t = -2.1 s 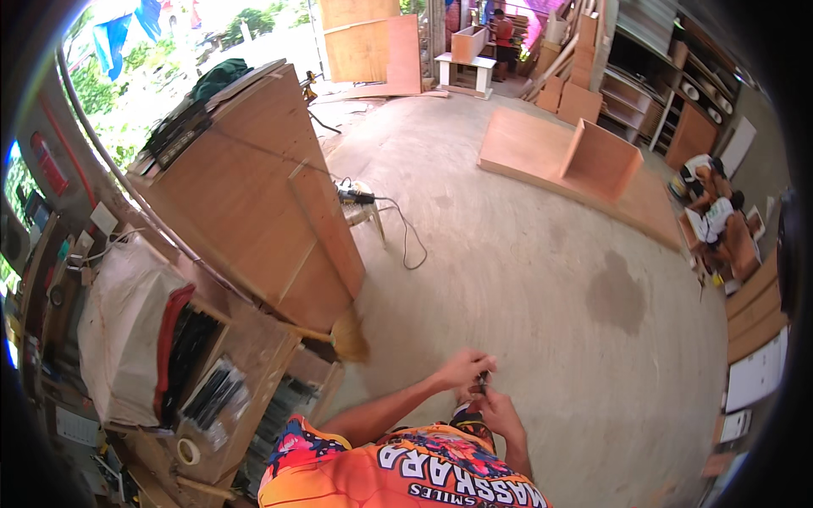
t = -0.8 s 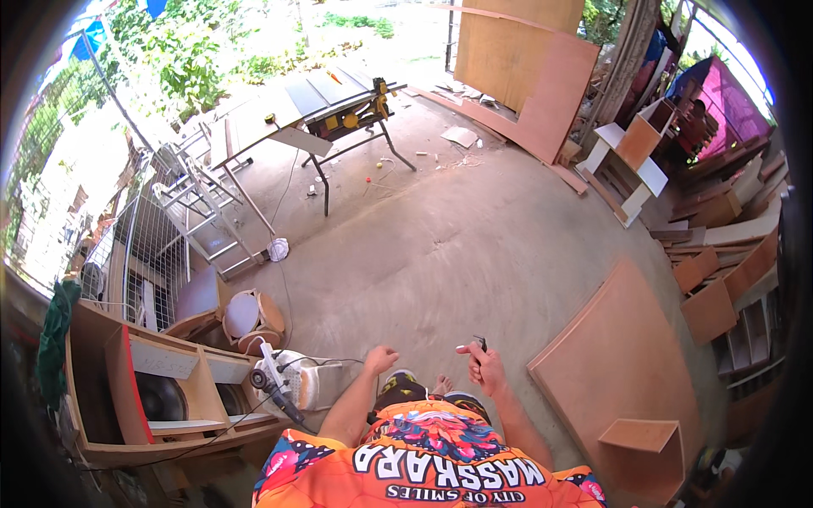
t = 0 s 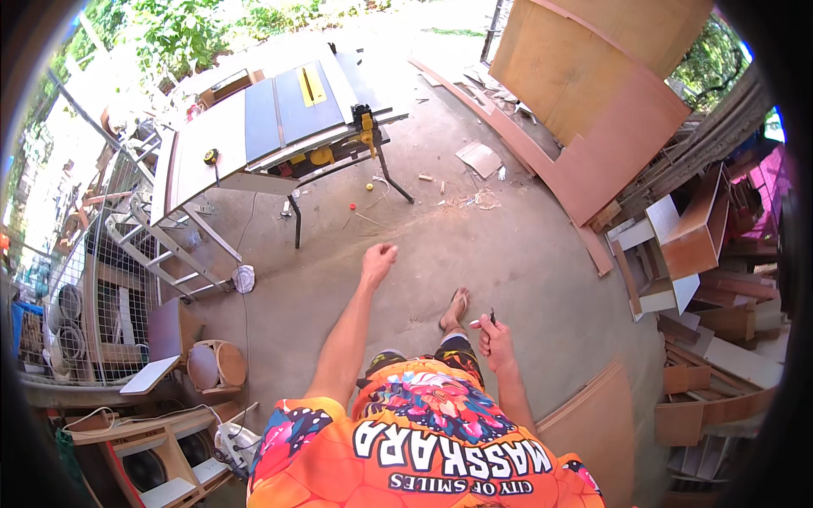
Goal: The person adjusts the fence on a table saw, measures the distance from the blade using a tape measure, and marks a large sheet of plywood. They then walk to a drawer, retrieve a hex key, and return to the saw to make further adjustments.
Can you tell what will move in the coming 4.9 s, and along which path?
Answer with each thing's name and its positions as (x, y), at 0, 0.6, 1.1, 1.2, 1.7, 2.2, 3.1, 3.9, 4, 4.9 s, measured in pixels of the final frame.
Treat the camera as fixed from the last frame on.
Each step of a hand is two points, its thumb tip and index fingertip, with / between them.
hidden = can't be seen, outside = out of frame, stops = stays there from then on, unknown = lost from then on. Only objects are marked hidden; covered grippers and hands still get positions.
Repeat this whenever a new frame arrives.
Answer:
black hex key: (493, 317) (498, 128) (473, 98) (464, 90) (384, 44) (327, 61) (321, 68) hidden hidden hidden
aluminum table saw fence: (339, 86) (339, 86) (333, 92) (330, 92) (331, 96) (332, 108) (334, 111) (336, 114) (337, 116) (337, 122)
left hand: (394, 248)/(393, 249) (357, 134)/(366, 144) (353, 132)/(359, 146) (352, 135)/(358, 146) (355, 146)/(358, 157) (363, 157)/(366, 162) (369, 156)/(372, 159) (382, 176)/(370, 181) (384, 177)/(371, 180) (380, 164)/(369, 170)
right hand: (484, 315)/(475, 327) (492, 128)/(491, 142) (469, 98)/(470, 108) (460, 91)/(461, 100) (381, 46)/(382, 53) (325, 62)/(328, 67) (320, 69)/(323, 74) (322, 61)/(323, 66) stops

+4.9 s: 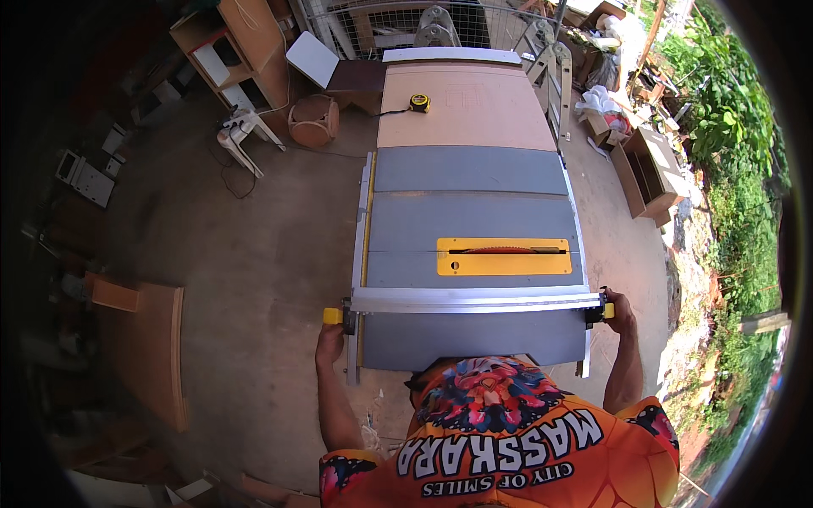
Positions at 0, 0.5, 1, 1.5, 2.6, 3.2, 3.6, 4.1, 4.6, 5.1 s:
left hand: (342, 325)/(343, 310) (339, 323)/(341, 314) (332, 325)/(332, 318) (352, 324)/(351, 303) (350, 324)/(351, 309) (344, 326)/(346, 314) (344, 327)/(346, 314) (347, 326)/(347, 315) (344, 330)/(341, 314) (335, 299)/(335, 307)
right hand: (607, 288)/(599, 297) (605, 298)/(596, 301) (612, 303)/(605, 300) (615, 295)/(608, 289) (623, 283)/(616, 282) (617, 293)/(615, 296) (609, 300)/(612, 297) (615, 300)/(615, 297) (614, 300)/(615, 290) (604, 283)/(601, 292)

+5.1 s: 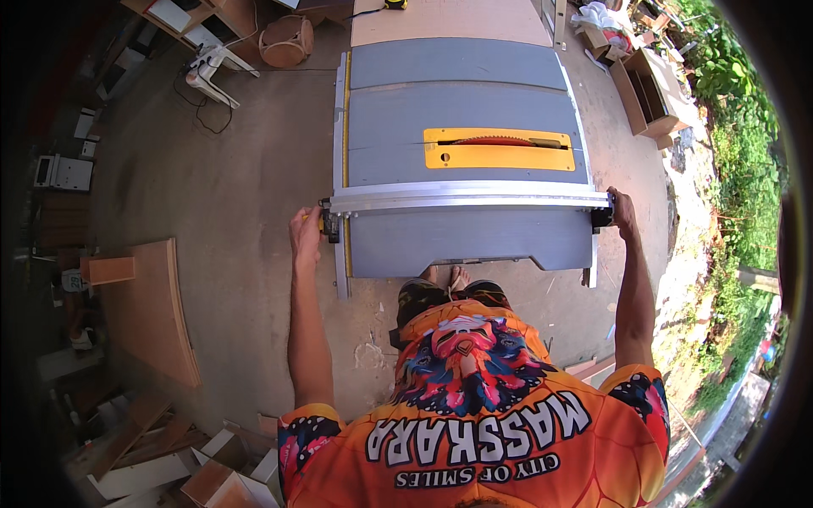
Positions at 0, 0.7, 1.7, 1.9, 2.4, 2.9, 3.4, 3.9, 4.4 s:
black hex key: hidden hidden (420, 25) (471, 15) outside outside (413, 33) (390, 37) (390, 37)
aluminum table saw fence: (467, 196) (489, 188) (237, 116) (262, 68) outside outside outside outside outside
left hand: (317, 207)/(317, 216) (282, 199)/(285, 206) (194, 193)/(206, 188) (202, 135)/(218, 132) (277, 27)/(285, 32) outside outside (387, 3)/outside (355, 92)/(362, 95)
right hand: (608, 189)/(604, 199) (642, 158)/(633, 184) (408, 20)/(410, 56) (461, 6)/(453, 34) outside outside (402, 34)/(408, 40) (346, 114)/(341, 121) (312, 123)/(314, 116)

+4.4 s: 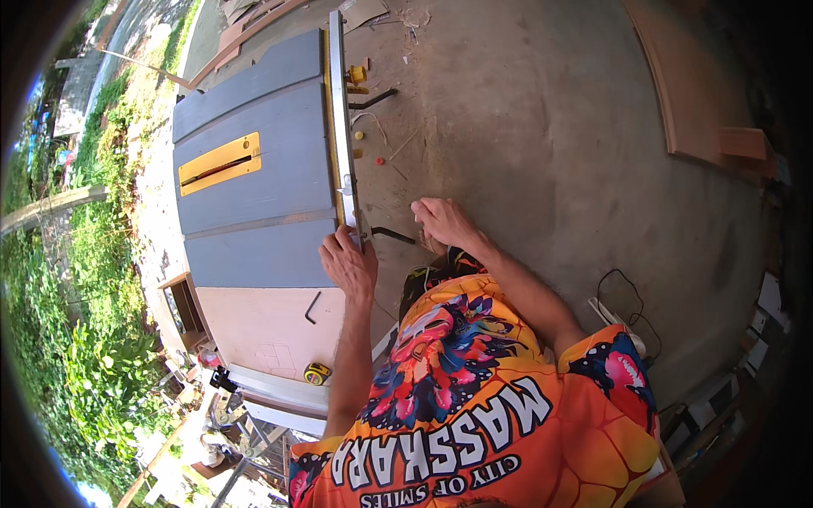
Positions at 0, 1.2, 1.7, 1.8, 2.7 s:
left hand: (365, 243)/(348, 231) (360, 234)/(360, 229) (363, 232)/(360, 228) (363, 232)/(360, 227) (359, 262)/(330, 238)
right hand: (415, 203)/(423, 220) (436, 213)/(438, 229) (438, 211)/(442, 226) (437, 211)/(440, 225) (422, 219)/(426, 231)

